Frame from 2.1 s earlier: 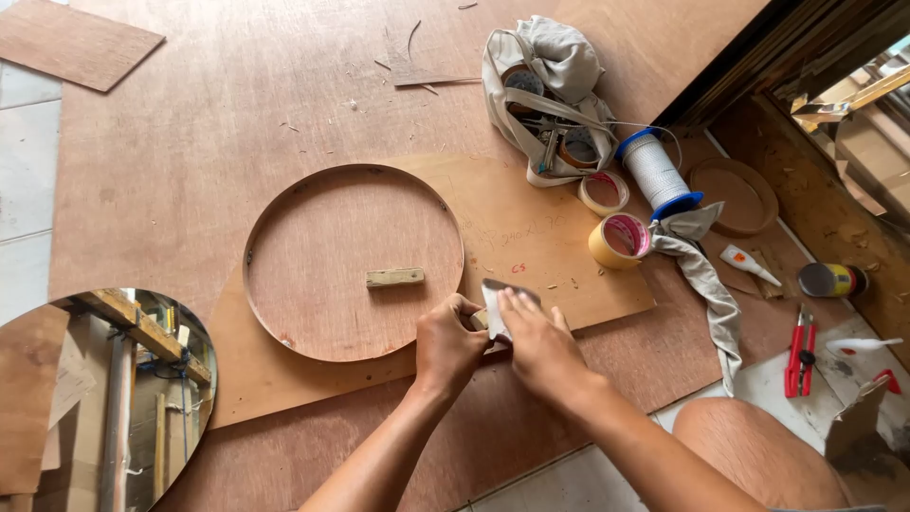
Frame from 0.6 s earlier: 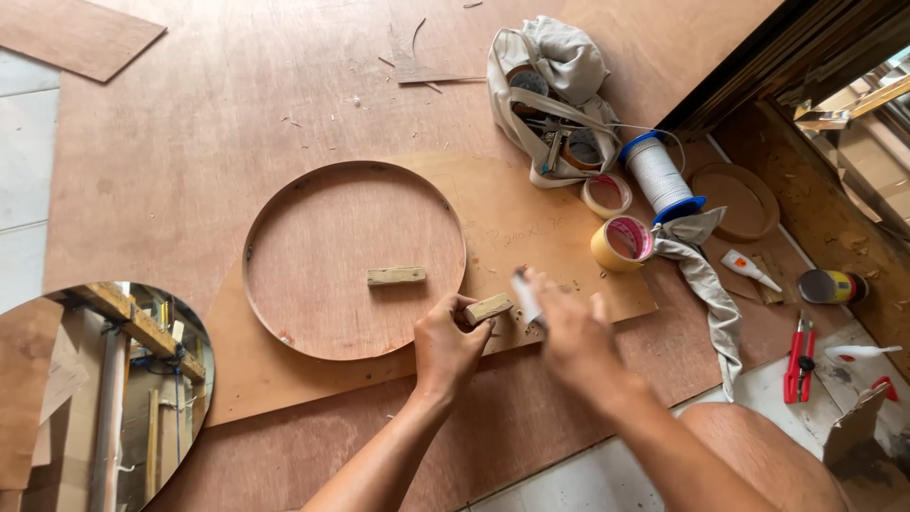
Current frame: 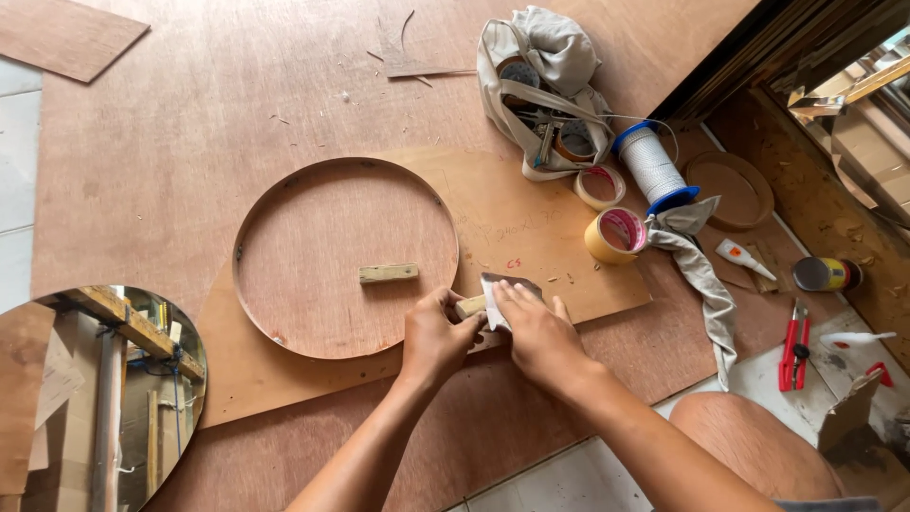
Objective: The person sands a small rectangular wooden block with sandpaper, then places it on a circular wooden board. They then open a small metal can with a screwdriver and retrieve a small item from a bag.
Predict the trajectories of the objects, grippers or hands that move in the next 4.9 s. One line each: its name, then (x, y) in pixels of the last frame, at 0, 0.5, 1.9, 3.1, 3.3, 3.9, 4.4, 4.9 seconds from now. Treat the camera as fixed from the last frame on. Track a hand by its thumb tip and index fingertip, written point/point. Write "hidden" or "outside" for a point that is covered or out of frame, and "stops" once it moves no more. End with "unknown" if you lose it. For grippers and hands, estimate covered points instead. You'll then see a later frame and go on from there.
folded piece of sandpaper: (502, 297) (498, 301) (485, 310) (491, 298) (489, 300) (475, 307) (494, 292) (494, 305)
right hand: (534, 334)/(497, 288) (518, 328)/(493, 302) (525, 337)/(477, 306) (517, 329)/(489, 293) (519, 335)/(488, 294) (506, 344)/(470, 298) (527, 324)/(490, 286) (517, 334)/(490, 292)

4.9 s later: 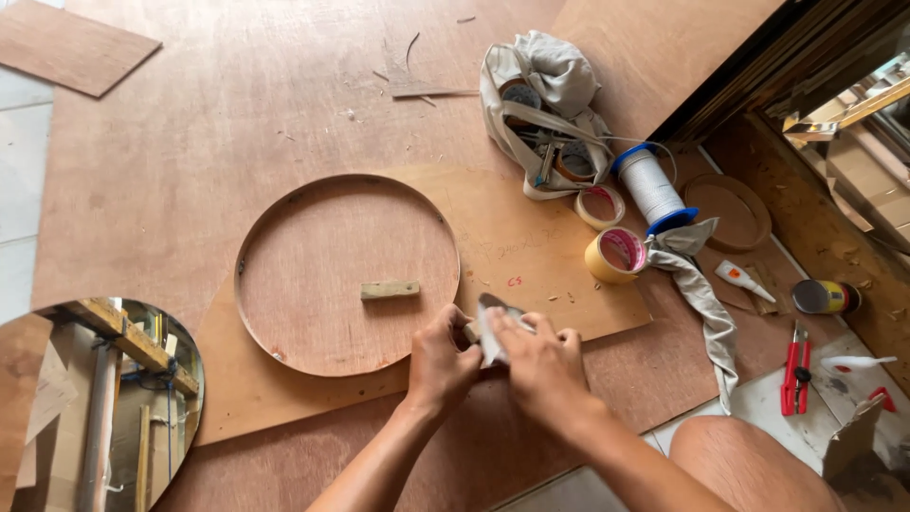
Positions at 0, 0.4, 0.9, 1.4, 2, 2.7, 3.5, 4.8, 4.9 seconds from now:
folded piece of sandpaper: (493, 326) (489, 317) (483, 334) (532, 293) (525, 294) (470, 328) (501, 311) (497, 310) (492, 306)
left hand: (478, 340)/(471, 338) (470, 348)/(470, 341) (479, 341)/(472, 342) (484, 343)/(472, 326) (481, 328)/(467, 308) (467, 315)/(455, 323) (482, 337)/(484, 329) (492, 338)/(480, 329) (490, 339)/(477, 328)
right hand: (516, 355)/(490, 312) (509, 342)/(477, 310) (520, 368)/(478, 327) (565, 320)/(541, 291) (544, 327)/(517, 289) (501, 369)/(462, 309) (524, 349)/(498, 297) (496, 354)/(486, 311) (513, 356)/(484, 314)

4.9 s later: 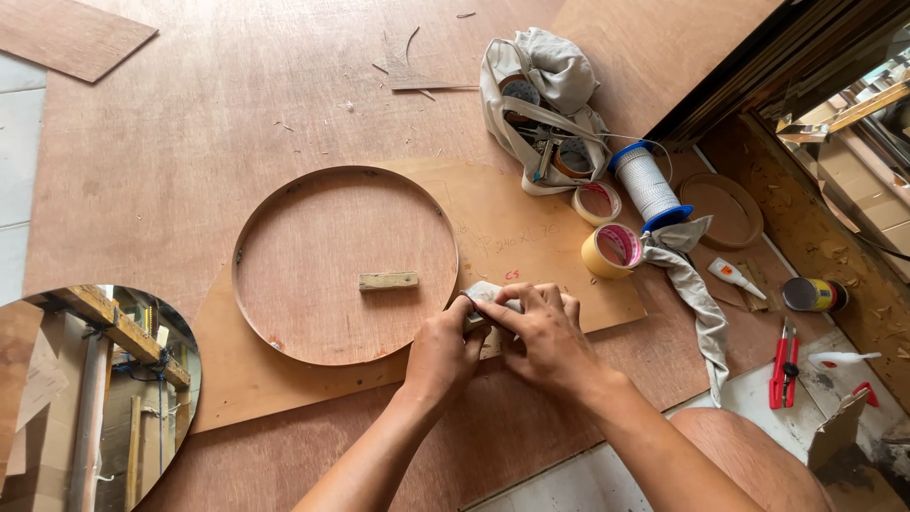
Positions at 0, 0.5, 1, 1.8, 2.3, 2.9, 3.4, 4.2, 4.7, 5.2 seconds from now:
small rectangular wooden block: (475, 319) (476, 321) (486, 320) (486, 321) (495, 322) (493, 328) (483, 332) (492, 320) (471, 321) (486, 315)
folded piece of sandpaper: (489, 299) (554, 337) (544, 318) (547, 322) (553, 317) (549, 322) (550, 343) (542, 307) (526, 311) (531, 318)
left hand: (486, 331)/(474, 320) (478, 333)/(469, 334) (482, 335)/(470, 338) (483, 335)/(474, 338) (488, 341)/(477, 342) (479, 349)/(473, 346) (478, 346)/(470, 348) (486, 341)/(482, 350) (487, 328)/(487, 348) (490, 337)/(476, 349)
right hand: (509, 349)/(481, 307) (501, 338)/(473, 310) (514, 330)/(492, 298) (521, 328)/(486, 299) (526, 325)/(498, 295) (516, 335)/(495, 300) (518, 361)/(482, 316) (515, 327)/(506, 285) (489, 339)/(471, 297) (479, 342)/(458, 307)

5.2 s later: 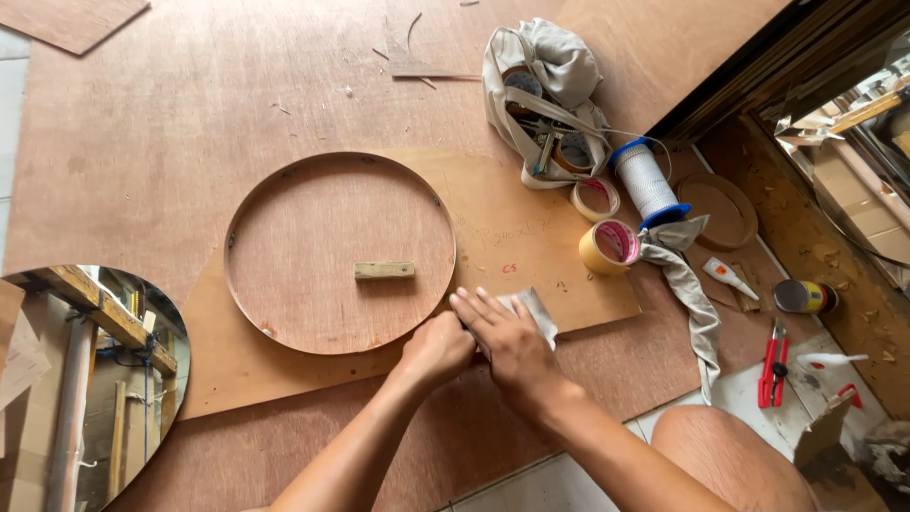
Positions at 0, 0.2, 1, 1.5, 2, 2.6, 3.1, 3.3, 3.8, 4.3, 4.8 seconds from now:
folded piece of sandpaper: (529, 313) (581, 296) (541, 315) (547, 308) (541, 320) (548, 318) (556, 311) (555, 310) (543, 319) (527, 319) (528, 323)
left hand: (488, 330)/(473, 342) (480, 330)/(476, 339) (482, 319)/(481, 311) (487, 320)/(483, 314) (485, 325)/(480, 317) (478, 328)/(467, 328) (482, 330)/(472, 330) (485, 331)/(473, 330) (480, 330)/(472, 330) (483, 313)/(477, 314) (482, 308)/(482, 311)
right hand: (475, 336)/(455, 300) (536, 295)/(517, 269) (508, 314)/(484, 283) (516, 311)/(497, 281) (517, 330)/(492, 286) (512, 331)/(484, 291) (525, 327)/(495, 290) (528, 325)/(499, 288) (512, 342)/(481, 299) (501, 330)/(489, 284) (484, 330)/(464, 285)

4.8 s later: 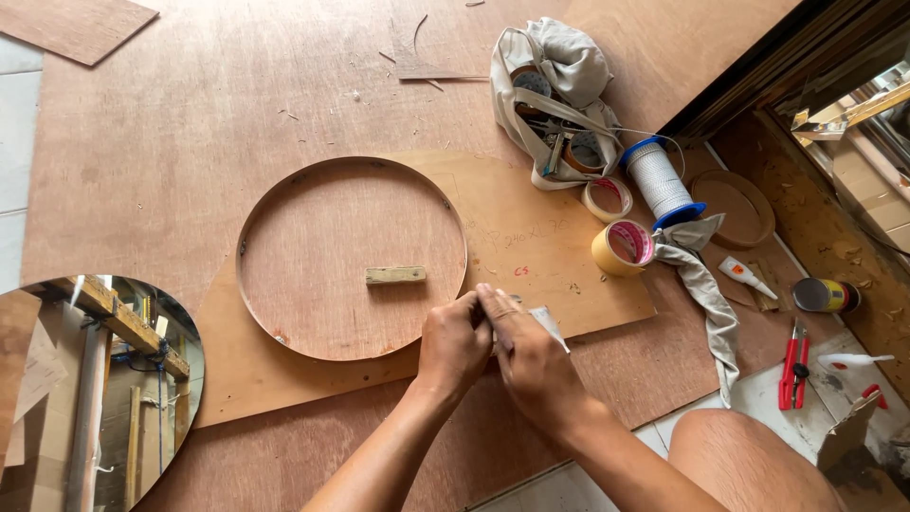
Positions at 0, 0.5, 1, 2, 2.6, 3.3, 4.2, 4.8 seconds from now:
folded piece of sandpaper: (540, 324) (559, 315) (544, 321) (568, 316) (550, 320) (554, 311) (542, 311) (543, 312)
left hand: (493, 309)/(493, 313) (494, 322)/(488, 326) (488, 325)/(483, 329) (504, 322)/(487, 338) (492, 328)/(484, 334) (498, 324)/(481, 312) (488, 327)/(475, 320) (489, 330)/(479, 322)
right hand: (496, 332)/(474, 286) (526, 314)/(506, 278) (505, 329)/(478, 291) (527, 316)/(507, 286) (508, 332)/(481, 295) (536, 327)/(508, 288) (522, 335)/(489, 295) (523, 335)/(486, 296)

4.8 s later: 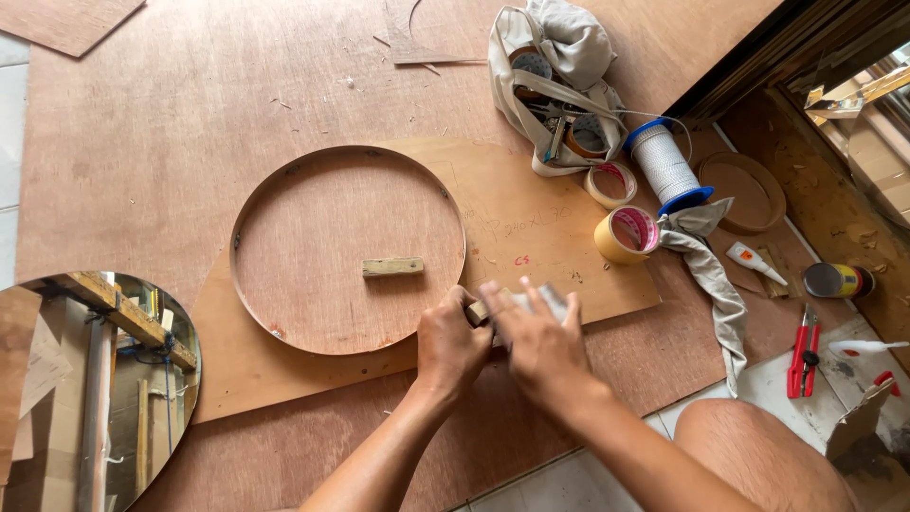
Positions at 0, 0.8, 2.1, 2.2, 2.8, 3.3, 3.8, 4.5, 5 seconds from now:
folded piece of sandpaper: (543, 303) (550, 308) (545, 312) (550, 296) (557, 297) (535, 322) (545, 309) (543, 317) (553, 296)
left hand: (489, 321)/(479, 313) (493, 314)/(479, 316) (480, 309)/(472, 316) (484, 322)/(470, 317) (480, 325)/(473, 325) (474, 335)/(474, 336) (478, 331)/(477, 332) (484, 322)/(476, 346) (482, 326)/(479, 336)
right hand: (523, 327)/(485, 288) (523, 325)/(491, 293) (506, 339)/(474, 300) (523, 321)/(491, 281) (536, 316)/(509, 279) (500, 356)/(472, 302) (514, 323)/(502, 282) (520, 350)/(481, 301) (531, 315)/(499, 287)

